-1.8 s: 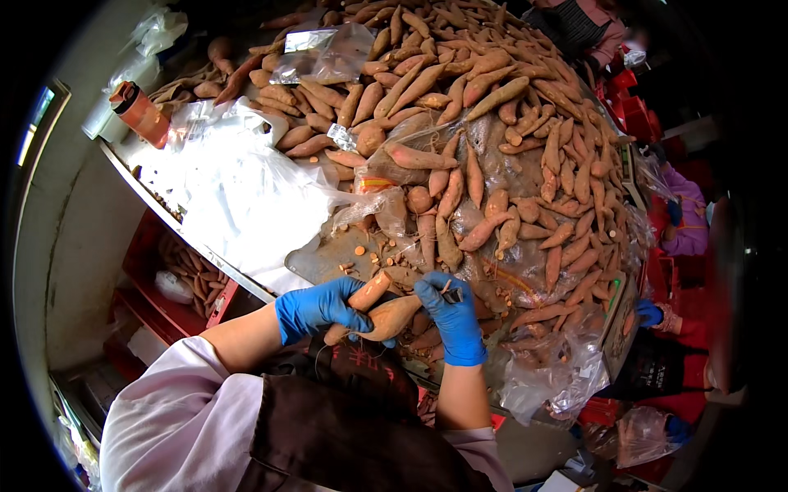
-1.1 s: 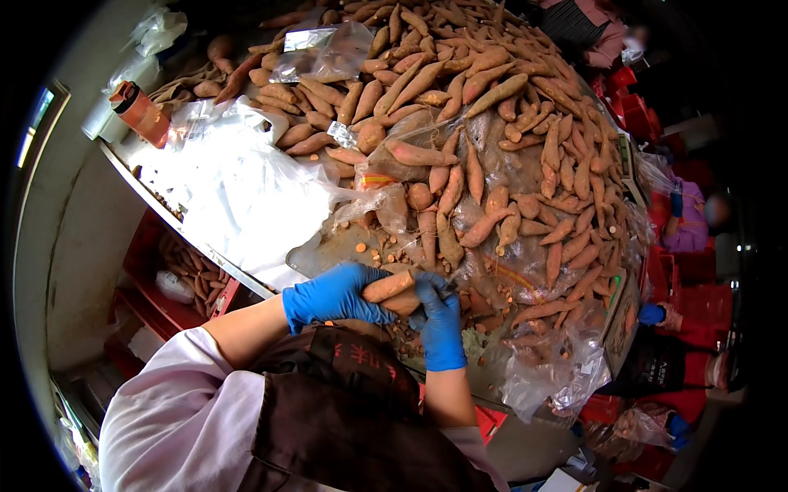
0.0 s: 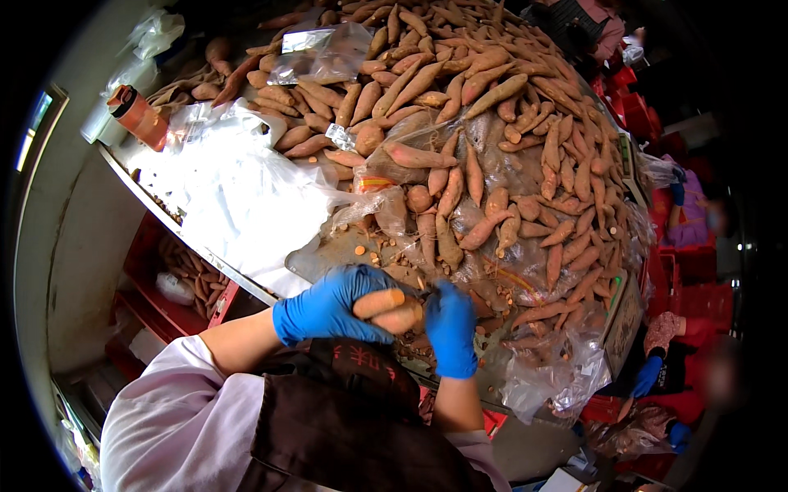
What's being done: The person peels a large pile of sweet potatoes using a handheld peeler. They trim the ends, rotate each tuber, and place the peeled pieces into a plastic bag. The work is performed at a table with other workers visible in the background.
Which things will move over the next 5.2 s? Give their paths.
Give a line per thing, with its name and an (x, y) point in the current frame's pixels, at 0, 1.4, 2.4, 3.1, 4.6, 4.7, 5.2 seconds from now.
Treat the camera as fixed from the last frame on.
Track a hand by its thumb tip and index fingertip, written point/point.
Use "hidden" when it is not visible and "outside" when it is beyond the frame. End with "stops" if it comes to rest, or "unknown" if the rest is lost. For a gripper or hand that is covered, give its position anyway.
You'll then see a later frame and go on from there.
small metal peeling knife: (426, 293) (328, 232) (419, 223) hidden hidden hidden (454, 316)
slender orange sweet potato: (378, 303) (283, 252) hidden hidden hidden hidden hidden
plump tapered sweet potato: (399, 319) (299, 235) (301, 183) hidden hidden hidden hidden
stubby tan sweet potato: (508, 230) (508, 230) (508, 230) (508, 230) (504, 234) (494, 243) (426, 298)
left hand: (389, 335)/(403, 299) (289, 219)/(313, 226) (264, 193)/(282, 181) (291, 248)/(305, 260) (367, 298)/(381, 281) (369, 297)/(383, 277) (414, 323)/(428, 296)
right hand: (431, 293)/(435, 287) (340, 224)/(337, 230) (393, 232)/(387, 223) (370, 329)/(378, 316) (500, 243)/(492, 248) (488, 260)/(482, 262) (452, 319)/(452, 309)

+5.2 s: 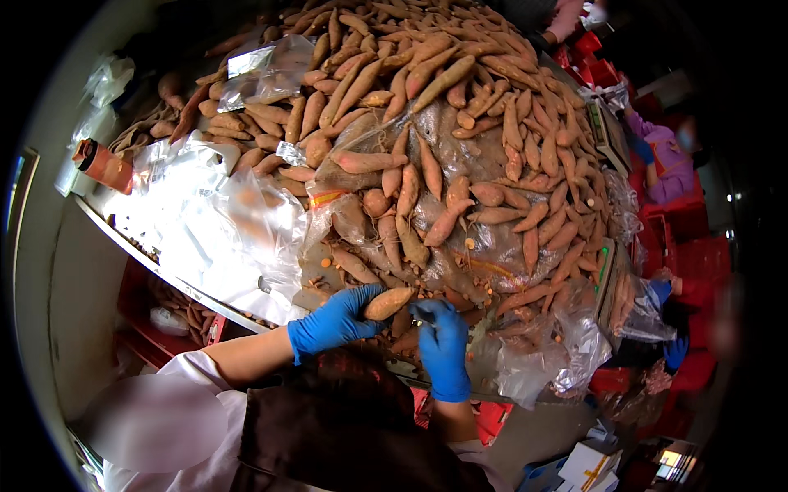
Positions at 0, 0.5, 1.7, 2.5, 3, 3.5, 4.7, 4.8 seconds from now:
small metal peeling knife: (424, 316) hidden hidden (410, 338) (441, 310) (426, 294) hidden hidden
stubby tan sweet potato: (388, 304) (402, 354) (371, 301) (385, 280) (358, 309) (351, 328) (149, 238) (156, 239)
tapered brown sweet potato: (496, 215) (496, 215) (503, 214) (406, 288) (392, 305) (396, 307) (170, 234) (176, 237)
left hand: (383, 329)/(395, 300) (393, 337)/(437, 329) (374, 334)/(386, 310) (387, 293)/(415, 287) (360, 337)/(385, 331) (360, 360)/(383, 345) (162, 250)/(185, 195) (165, 242)/(185, 198)
right hand: (422, 320)/(420, 310) (397, 323)/(396, 305) (466, 211)/(477, 210) (393, 336)/(396, 330) (428, 305)/(423, 297) (425, 289)/(423, 285) (406, 293)/(399, 288) (397, 290)/(390, 286)

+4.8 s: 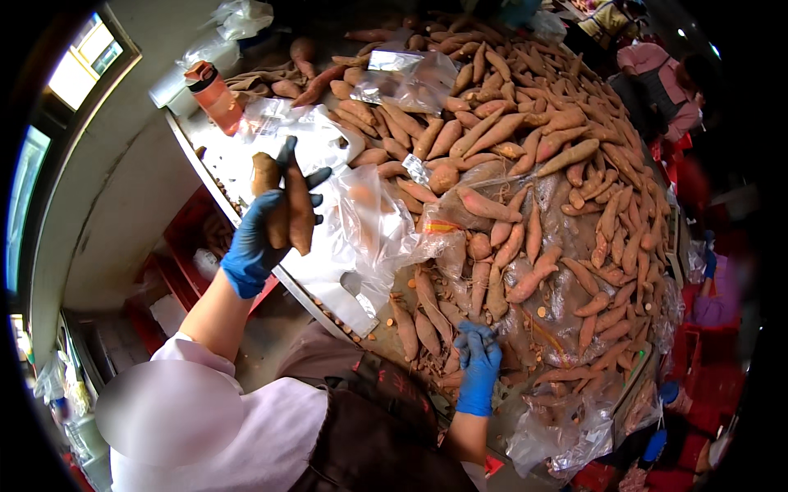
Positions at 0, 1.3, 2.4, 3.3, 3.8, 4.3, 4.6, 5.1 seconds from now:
small metal peeling knife: hidden hidden hidden hidden (495, 364) (493, 349) (491, 341) (489, 329)
stubby tan sweet potato: (270, 199) (380, 216) hidden hidden hidden hidden hidden hidden
tapered brown sweet potato: (298, 208) (407, 232) hidden hidden hidden hidden hidden hidden
long pinkish sweet potato: (566, 374) (566, 374) (566, 374) (570, 363) (490, 328) (481, 398) (505, 340) (488, 383)
clear plastic bag: (371, 228) (399, 240) stops
left hand: (282, 207)/(307, 170) (375, 213)/(387, 207) (424, 357)/(433, 356) (430, 353)/(440, 350) (457, 356)/(473, 332) (469, 379)/(516, 372) (472, 366)/(493, 317) (456, 390)/(468, 383)
right hand: (471, 331)/(465, 325) (446, 257)/(443, 251) (519, 384)/(522, 378) (535, 357)/(533, 356) (489, 360)/(491, 351) (484, 341)/(475, 321) (492, 336)/(501, 317) (490, 332)/(482, 328)

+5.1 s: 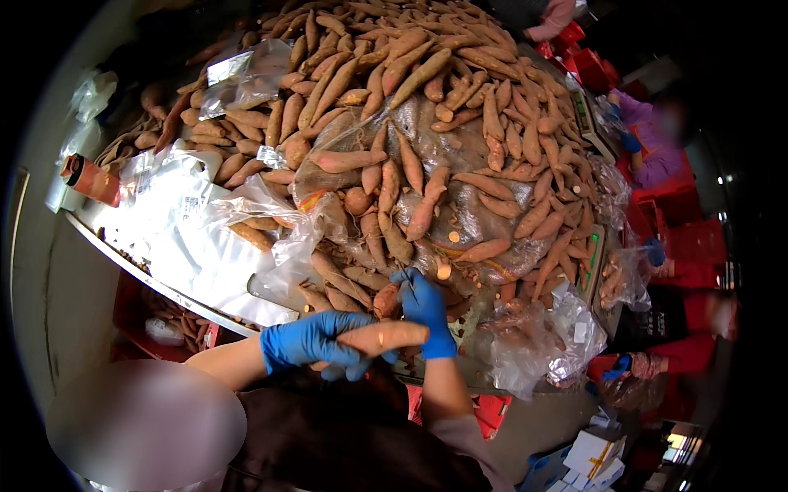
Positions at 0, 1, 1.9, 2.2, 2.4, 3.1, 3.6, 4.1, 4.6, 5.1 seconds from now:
small metal peeling knife: (403, 276) hidden (426, 299) (454, 299) (448, 295) (427, 282) hidden hidden hidden hidden
long pinkish sweet potato: (376, 338) (375, 313) (374, 384) (371, 336) (352, 295) (358, 341) (224, 298) (245, 235) (242, 221) hidden
plump reddish-brown sweet potato: (387, 300) (393, 284) (398, 336) (392, 294) (407, 271) (369, 303) (270, 301) hidden hidden hidden
clear plastic bag: (268, 234) (268, 234) (268, 234) (268, 234) (268, 234) (268, 234) (268, 234) (275, 226) (280, 223) (266, 230)
left hand: (362, 355)/(387, 341) (380, 336)/(394, 312) (372, 375)/(383, 348) (363, 331)/(362, 306) (371, 326)/(382, 275) (363, 344)/(381, 316) (237, 273)/(277, 262) (244, 217)/(262, 213) (240, 242)/(248, 219) (226, 261)/(202, 234)
right hand: (404, 278)/(396, 278) (399, 295)/(397, 277) (432, 296)/(425, 284) (420, 302)/(414, 280) (397, 302)/(405, 277) (408, 274)/(402, 300) (315, 246)/(332, 219) (328, 235)/(330, 236) (337, 227)/(336, 226) (338, 226)/(338, 224)

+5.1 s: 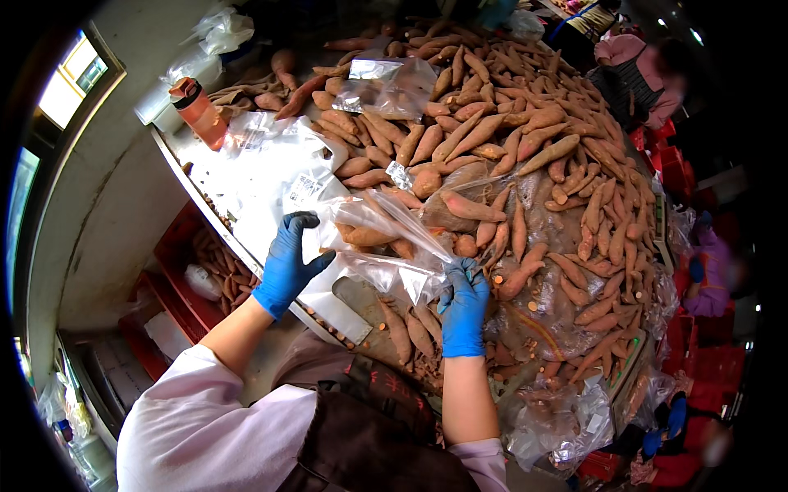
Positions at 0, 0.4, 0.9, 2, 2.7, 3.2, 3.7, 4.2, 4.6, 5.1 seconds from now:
small metal peeling knife: hidden hidden hidden (625, 393) (585, 420) (498, 406) (386, 371) (344, 293) (377, 286) hidden
clear plastic bag: (382, 244) (381, 253) (378, 260) (480, 334) (561, 409) (557, 421) stops
clear plastic bag: hidden hidden hidden hidden (322, 238) (322, 238) (327, 234) (320, 249) (312, 252) (492, 350)
left hand: (329, 255)/(317, 221) (326, 218)/(332, 204) (325, 198)/(339, 193) (306, 213)/(335, 198) (391, 300)/(401, 299) (371, 322)/(385, 316) (319, 267)/(324, 235) (293, 243)/(296, 240) (285, 267)/(288, 262) (309, 265)/(312, 252)
right hand: (452, 267)/(454, 266) (449, 276)/(448, 277) (444, 305)/(446, 300) (580, 402)/(573, 397) (588, 415)/(590, 405) (563, 414)/(573, 404) (387, 366)/(380, 357) (359, 302)/(352, 277) (360, 287)/(350, 280) (504, 403)/(505, 403)

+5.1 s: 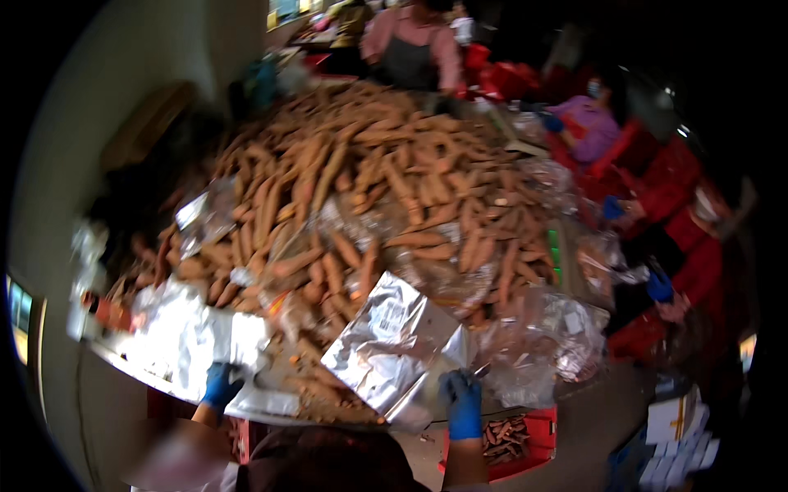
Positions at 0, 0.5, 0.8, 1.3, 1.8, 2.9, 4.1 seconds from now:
small metal peeling knife: hidden hidden hidden (450, 375) (295, 356) hidden hidden
knobbly pink sweet potato: (363, 282) (363, 282) (363, 282) (363, 282) (363, 282) (370, 275) (320, 358)
clear plastic bag: (394, 348) (410, 392) (379, 400) (332, 376) (250, 378) (237, 364) (237, 364)
left hand: (243, 380)/(238, 370) (336, 343)/(337, 322) (364, 386)/(358, 381) (267, 359)/(263, 354) (243, 353)/(248, 342) (226, 337)/(233, 324) (342, 378)/(358, 359)
right hand: (449, 378)/(448, 378) (409, 368)/(406, 362) (374, 378)/(377, 366) (420, 373)/(424, 380) (298, 362)/(298, 353) (372, 288)/(384, 285) (353, 349)/(351, 345)

